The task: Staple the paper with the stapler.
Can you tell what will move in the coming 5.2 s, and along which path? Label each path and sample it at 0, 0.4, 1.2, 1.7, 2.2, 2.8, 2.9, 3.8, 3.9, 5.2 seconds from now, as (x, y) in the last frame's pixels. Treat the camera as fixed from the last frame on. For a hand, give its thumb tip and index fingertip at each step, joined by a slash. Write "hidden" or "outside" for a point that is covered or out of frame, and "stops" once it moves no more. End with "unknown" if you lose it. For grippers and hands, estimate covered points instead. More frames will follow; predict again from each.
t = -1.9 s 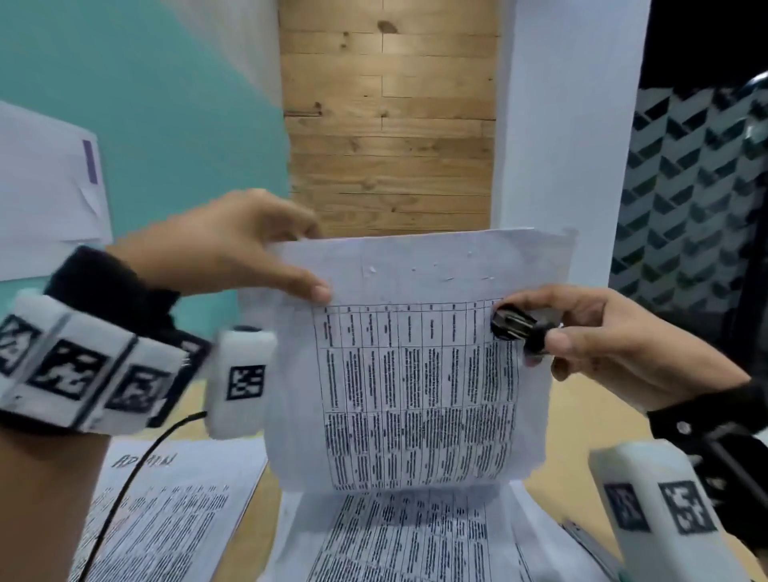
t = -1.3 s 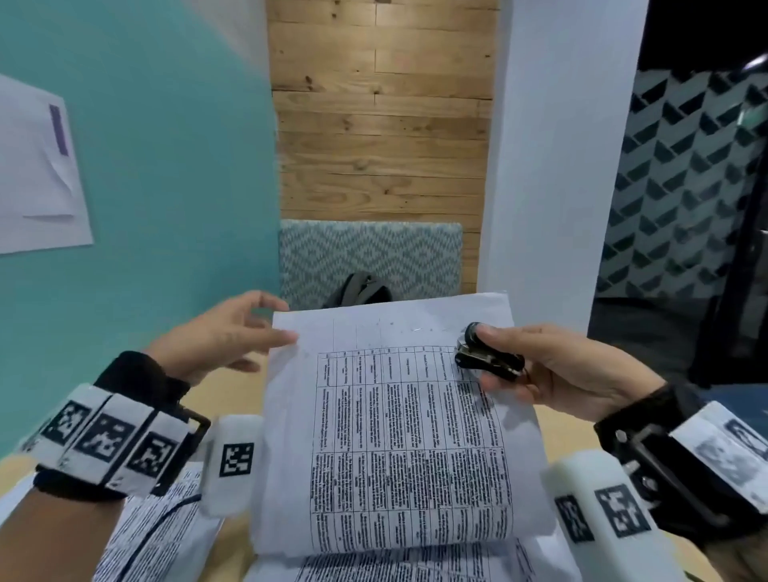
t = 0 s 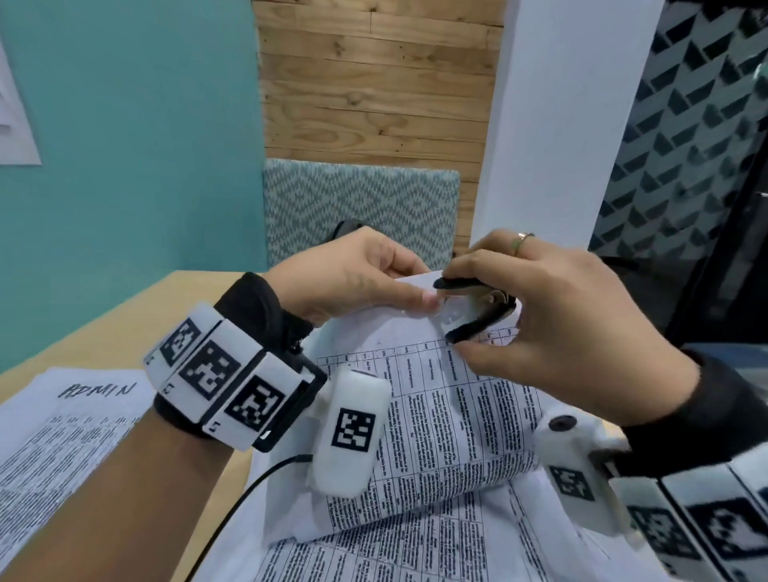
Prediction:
black and green staple remover: (480, 307) (474, 323) (472, 332) (471, 336) (501, 310) (509, 301) (521, 297) (491, 313) (493, 312) (485, 322)
left hand: (447, 305)/(443, 305) (446, 289)/(453, 302) (437, 296)/(457, 303) (438, 302)/(454, 310) (452, 328)/(469, 307) (464, 326)/(472, 304) (442, 319)/(448, 306) (440, 327)/(455, 307) (441, 327)/(460, 303) (441, 303)/(459, 300)
right hand: (458, 342)/(441, 290) (456, 336)/(432, 304) (466, 355)/(446, 320) (462, 346)/(463, 332) (460, 355)/(462, 317) (457, 359)/(467, 305) (475, 344)/(483, 306) (483, 345)/(462, 306) (484, 340)/(465, 304) (488, 341)/(467, 316)

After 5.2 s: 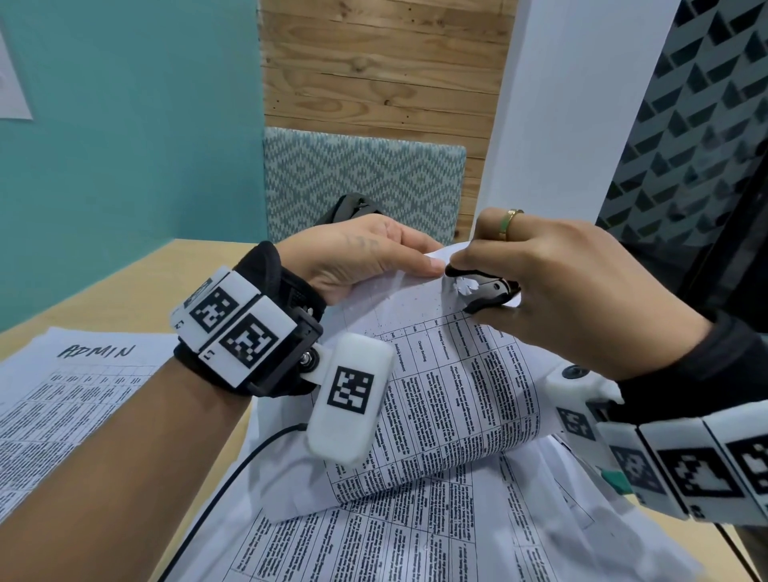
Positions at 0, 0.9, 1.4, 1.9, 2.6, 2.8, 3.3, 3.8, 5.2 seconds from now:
black and green staple remover: (485, 289) (486, 295) (506, 277) (505, 271) (519, 257) (506, 272) (512, 282) (507, 287) (508, 346)
printed sheets with a table: (420, 384) (414, 381) (424, 373) (445, 371) (440, 359) (441, 356) (443, 364) (433, 357) (402, 351)
left hand: (441, 270)/(459, 269) (446, 273)/(461, 272) (461, 296)/(470, 276) (461, 285)/(461, 267) (473, 273)/(475, 255) (480, 276)/(485, 257) (485, 301)/(478, 281) (483, 303)/(474, 276) (427, 275)/(420, 270)
right hand: (487, 309)/(467, 283) (476, 307)/(473, 289) (468, 311)/(474, 282) (475, 300)/(487, 280) (466, 292)/(488, 273) (486, 276)/(501, 275) (482, 261)/(481, 285) (482, 264)/(479, 290) (474, 408)/(462, 351)

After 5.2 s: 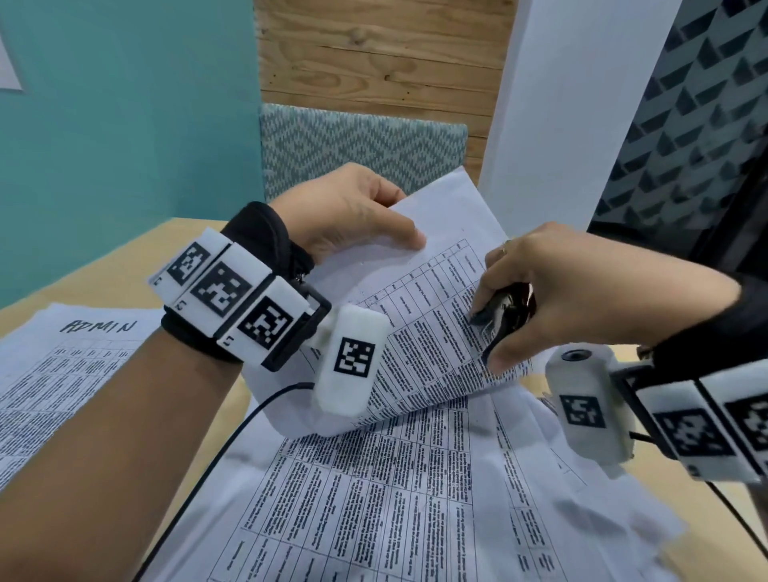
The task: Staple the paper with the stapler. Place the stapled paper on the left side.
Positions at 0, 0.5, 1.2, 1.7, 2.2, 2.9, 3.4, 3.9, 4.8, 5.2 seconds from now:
black and green staple remover: (508, 316) (549, 250) (621, 161) (637, 148) (519, 243) (489, 308) (534, 278) (551, 270) (541, 250) (566, 172)
printed sheets with a table: (402, 324) (421, 304) (463, 215) (437, 153) outside (38, 431) stops
printed sheets marked ADMIN: (378, 480) (378, 480) (378, 480) (378, 480) (378, 480) (378, 480) (378, 480) (409, 469) (450, 378) (459, 140)
left hand: (427, 247)/(420, 242) (434, 246)/(443, 211) (313, 190)/(306, 156) (301, 107)/(294, 73) outside (65, 287)/(38, 246) (397, 364)/(406, 325) (388, 361)/(394, 327) (387, 172)/(378, 162) outside
right hand: (472, 376)/(462, 322) (547, 304)/(511, 251) (688, 205)/(576, 148) (710, 172)/(589, 135) (564, 209)/(460, 253) (476, 352)/(464, 324) (507, 296)/(514, 289) (521, 286)/(529, 276) (511, 269)/(511, 245) (550, 205)/(526, 124)

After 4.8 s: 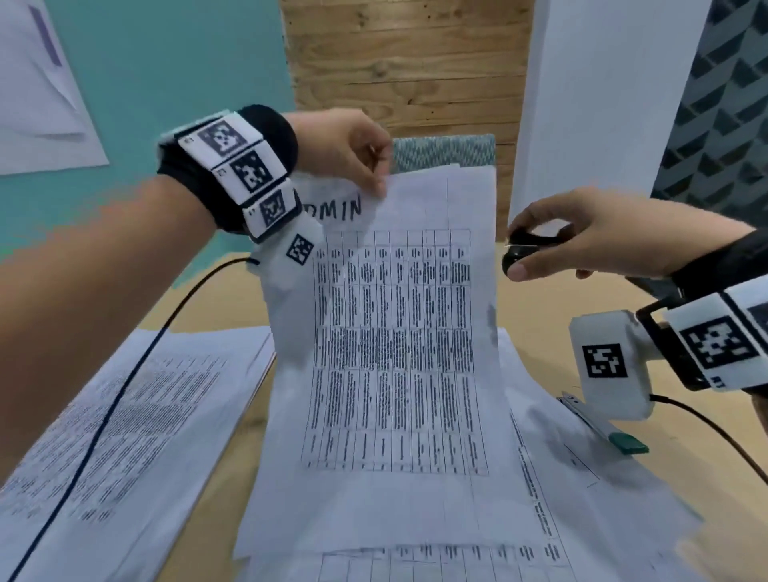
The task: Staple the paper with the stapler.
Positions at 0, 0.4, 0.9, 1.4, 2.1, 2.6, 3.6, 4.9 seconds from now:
black and green staple remover: (528, 250) (518, 179) (510, 144) (523, 144) (507, 199) (537, 218) (509, 264) (442, 298)
printed sheets marked ADMIN: (386, 354) (385, 169) hidden (306, 28) (269, 121) (306, 175) (322, 287) (328, 359)
left hand: (385, 195)/(377, 187) outside (310, 149)/(329, 114) (299, 106)/(331, 91) (252, 133)/(299, 156) (271, 225)/(331, 220) (400, 257)/(408, 263) (408, 284)/(423, 282)
right hand: (499, 270)/(502, 248) (502, 210)/(484, 142) (577, 182)/(493, 132) (533, 195)/(505, 105) (567, 235)/(477, 188) (607, 259)/(500, 203) (543, 299)/(466, 261) (443, 331)/(415, 305)

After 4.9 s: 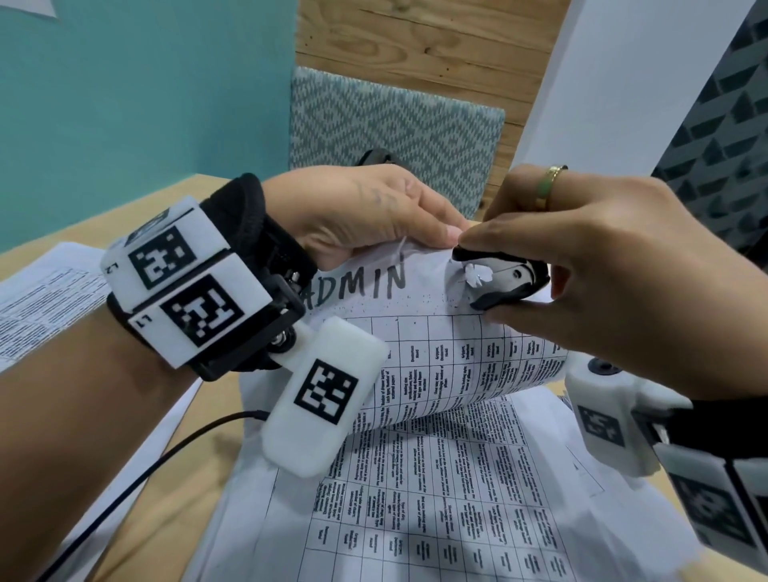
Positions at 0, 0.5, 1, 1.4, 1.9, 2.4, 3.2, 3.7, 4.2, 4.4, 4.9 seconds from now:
black and green staple remover: (502, 276) (499, 278) (500, 282) (496, 279) (504, 275) (510, 275) (530, 256) (517, 264) (519, 261) (517, 264) (524, 259)
printed sheets marked ADMIN: (420, 342) (416, 341) (422, 344) (415, 336) (416, 336) (419, 331) (420, 328) (421, 331) (420, 327) (421, 331) (421, 323)
left hand: (453, 250)/(476, 252) (447, 252)/(461, 255) (452, 253)/(463, 254) (456, 255)/(464, 258) (459, 254)/(463, 256) (466, 300)/(482, 252) (479, 257)/(484, 233) (468, 259)/(475, 238) (468, 249)/(483, 236) (471, 250)/(483, 232) (471, 245)/(488, 221)
right hand: (495, 316)/(464, 278) (483, 319)/(455, 279) (492, 304)/(467, 272) (487, 303)/(478, 268) (489, 295)/(492, 269) (483, 301)/(493, 275) (494, 294)/(508, 256) (489, 295)/(485, 257) (490, 298)/(492, 255) (489, 295)/(487, 256) (495, 278)/(509, 257)

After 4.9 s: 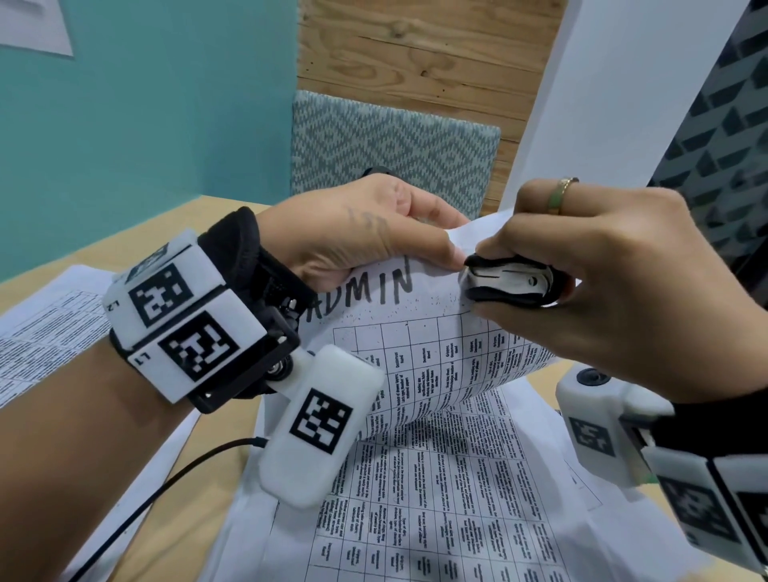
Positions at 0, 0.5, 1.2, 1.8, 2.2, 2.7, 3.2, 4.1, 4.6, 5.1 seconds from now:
black and green staple remover: (512, 281) (546, 235) (553, 232) (538, 244) (540, 249) (547, 240) (554, 220) (552, 215) (596, 184) (532, 295)
printed sheets marked ADMIN: (418, 342) (417, 323) (425, 323) (418, 315) (414, 313) (413, 311) (416, 299) (419, 304) (434, 306) (401, 300)
left hand: (463, 267)/(480, 244) (477, 265)/(492, 230) (493, 255)/(488, 240) (505, 246)/(485, 233) (488, 250)/(474, 235) (492, 257)/(468, 238) (485, 233)/(484, 244) (477, 209)/(494, 216) (481, 220)/(472, 232) (426, 238)/(440, 230)
right hand: (486, 299)/(499, 279) (485, 278)/(497, 241) (505, 303)/(528, 256) (523, 226)/(518, 256) (515, 218)/(489, 252) (473, 254)/(509, 258) (501, 242)/(515, 206) (492, 239)/(514, 200) (519, 214)/(546, 167) (498, 360)/(491, 294)

